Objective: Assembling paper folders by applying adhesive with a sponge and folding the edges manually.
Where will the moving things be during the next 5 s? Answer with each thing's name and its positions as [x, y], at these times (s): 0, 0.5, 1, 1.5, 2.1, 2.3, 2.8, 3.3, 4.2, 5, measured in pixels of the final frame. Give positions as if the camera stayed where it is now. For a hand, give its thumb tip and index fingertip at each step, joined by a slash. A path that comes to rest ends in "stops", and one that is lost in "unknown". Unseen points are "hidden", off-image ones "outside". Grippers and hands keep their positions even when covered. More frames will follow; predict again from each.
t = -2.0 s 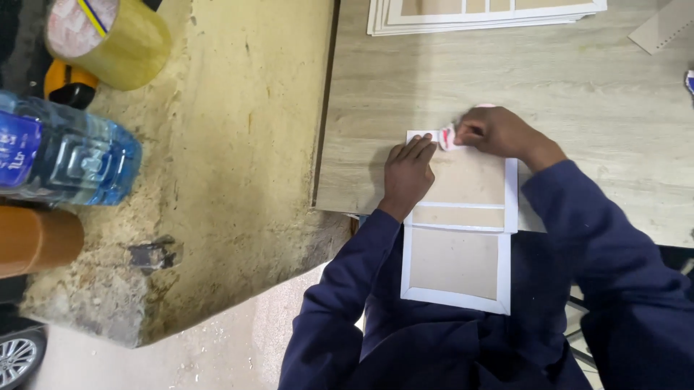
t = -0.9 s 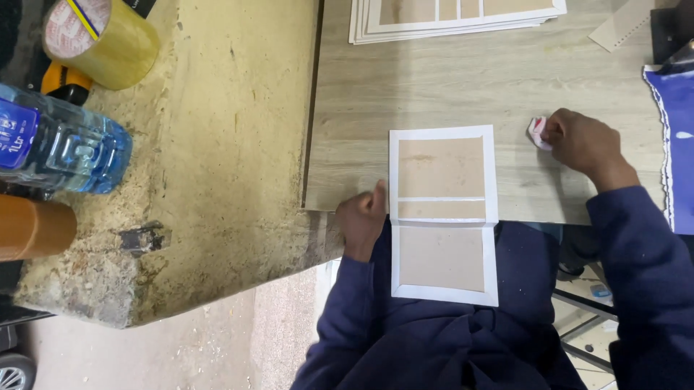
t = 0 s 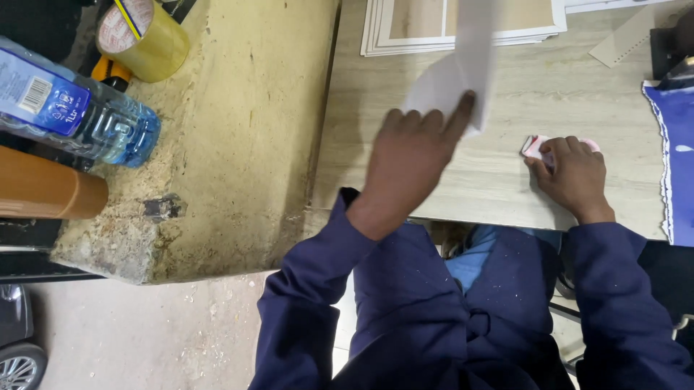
pink and white cloth: [540, 148] [619, 142] [496, 165] [485, 118] [527, 122] [545, 108] [490, 150] [549, 169] [563, 109] [530, 161]
white paper-covered cardboard folder: [461, 76] [481, 141] [471, 149] stops
left hand: [434, 130]/[467, 94] [417, 160]/[413, 135] [428, 159]/[411, 137] [429, 154]/[412, 132] stops
right hand: [529, 159]/[546, 151] [620, 141]/[620, 144] [494, 181]/[492, 175] [487, 129]/[480, 124] [529, 128]/[535, 130] [540, 109]/[547, 113] [495, 157]/[498, 158] [531, 178]/[541, 179] [563, 104]/[575, 118] [530, 161]/[539, 168]

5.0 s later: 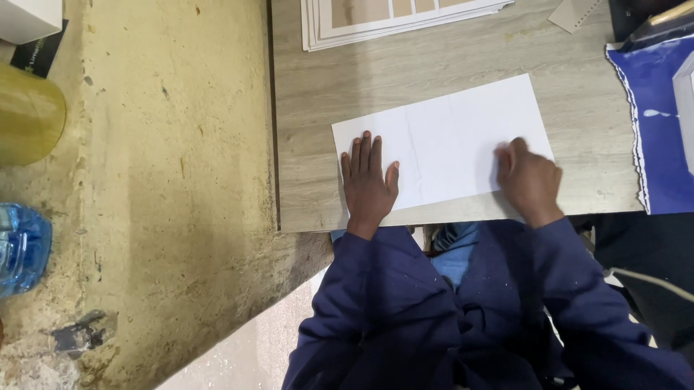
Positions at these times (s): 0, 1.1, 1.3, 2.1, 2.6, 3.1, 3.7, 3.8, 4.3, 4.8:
pink and white cloth: [503, 149] [549, 137] [508, 156] [443, 94] [442, 180] [429, 112] [406, 116] [397, 99] [417, 182] [410, 123]
left hand: [395, 163]/[377, 139] [393, 164]/[377, 140] [394, 163]/[378, 139] [396, 165]/[379, 140] [394, 166]/[378, 142] [394, 165]/[377, 141] [394, 164]/[377, 140] [393, 164]/[377, 140] [388, 163]/[365, 142] [371, 165]/[367, 144]
right hand: [503, 151]/[513, 155] [549, 135]/[562, 149] [508, 162]/[509, 162] [449, 97]/[450, 101] [455, 194]/[450, 195] [440, 125]/[435, 128] [418, 125]/[413, 130] [405, 107]/[403, 112] [431, 196]/[425, 198] [417, 136]/[418, 139]

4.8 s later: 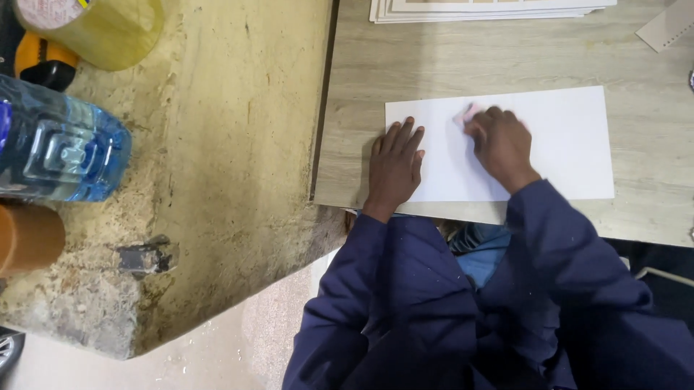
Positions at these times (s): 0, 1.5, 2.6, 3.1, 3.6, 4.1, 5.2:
pink and white cloth: [468, 116] [462, 141] [403, 139] [484, 85] [472, 174] [426, 169] [378, 149]
left hand: [423, 151]/[422, 129] [418, 150]/[414, 128] [480, 191]/[469, 189] [424, 156]/[421, 132] [421, 152]/[423, 135] [422, 166]/[424, 153] [374, 154]/[374, 147]
right hand: [474, 130]/[473, 134] [470, 157]/[469, 156] [405, 147]/[405, 148] [485, 88]/[494, 90] [467, 186]/[473, 188] [437, 165]/[451, 135] unknown

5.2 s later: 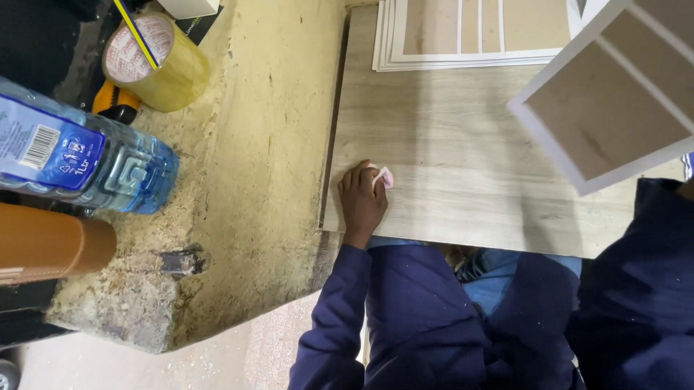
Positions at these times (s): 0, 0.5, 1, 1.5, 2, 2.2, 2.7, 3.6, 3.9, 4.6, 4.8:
pink and white cloth: [382, 177] [383, 178] [382, 178] [382, 179] [381, 178] [381, 179] [382, 179] [379, 180] [378, 184] [377, 184] [362, 186]
white paper-covered cardboard folder: hidden [475, 46] [473, 25] [449, 35] stops
white paper-covered cardboard folder: hidden [627, 2] [627, 2] [627, 2] outside outside outside [634, 9] [630, 7] [521, 108] [474, 177]
left hand: [377, 181]/[378, 175] [379, 179]/[377, 174] [379, 181]/[378, 175] [381, 179]/[378, 174] [381, 178]/[379, 172] [382, 178]/[380, 171] [383, 179]/[380, 172] [379, 181]/[377, 173] [376, 186]/[374, 178] [375, 190]/[375, 184] [359, 189]/[356, 186]

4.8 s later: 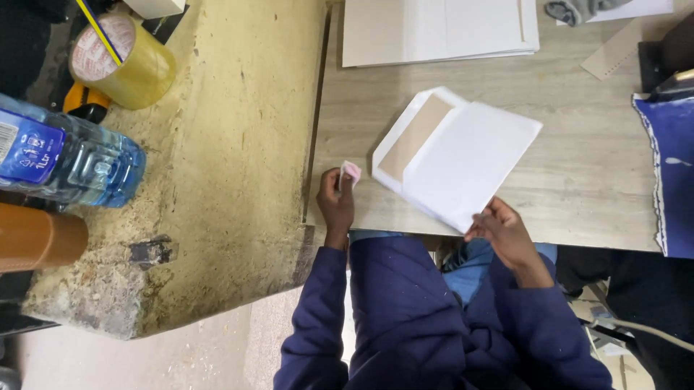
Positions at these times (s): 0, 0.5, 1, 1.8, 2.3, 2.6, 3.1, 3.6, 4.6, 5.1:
pink and white cloth: [350, 173] [378, 222] [444, 250] [436, 76] stops
white paper-covered cardboard folder: [455, 160] [433, 195] [432, 193] [440, 196] [451, 204] [454, 206] [454, 206] [456, 207] [475, 214] [464, 212]
left hand: [345, 175]/[343, 172] [371, 221]/[372, 221] [377, 243]/[382, 245] [396, 241]/[386, 220] [420, 250]/[408, 222] [424, 252]/[413, 225] [415, 257]/[418, 244] [412, 257]/[414, 241] [385, 260]/[378, 229] [356, 188]/[355, 177]
right hand: [476, 217]/[474, 209] [503, 216]/[517, 191] [448, 255]/[434, 241] [468, 256]/[465, 234] [475, 248]/[469, 235] [467, 248]/[464, 238] [471, 243]/[467, 237] [474, 243]/[474, 236] [552, 240]/[562, 225] [575, 164]/[556, 169]

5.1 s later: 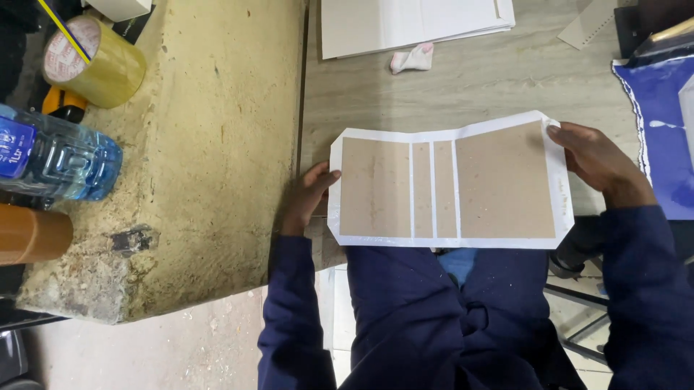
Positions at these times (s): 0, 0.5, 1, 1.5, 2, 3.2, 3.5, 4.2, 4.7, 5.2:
white paper-covered cardboard folder: [445, 187] [444, 190] [436, 159] [438, 159] stops
left hand: [337, 173]/[338, 163] [353, 159]/[350, 136] [353, 132]/[347, 118] [386, 127]/[380, 113] [422, 118]/[412, 123] [412, 137]/[417, 127] [392, 137]/[387, 117] [370, 140]/[378, 132] [379, 138]/[368, 122] [376, 139]/[368, 124]
right hand: [550, 130]/[534, 137] [516, 138]/[516, 136] [508, 106]/[497, 107] [426, 136]/[435, 103] [432, 133]/[435, 121] [429, 132]/[443, 120] [432, 133]/[444, 127] [447, 130]/[460, 120] [461, 131]/[492, 104] [461, 133]/[485, 135]

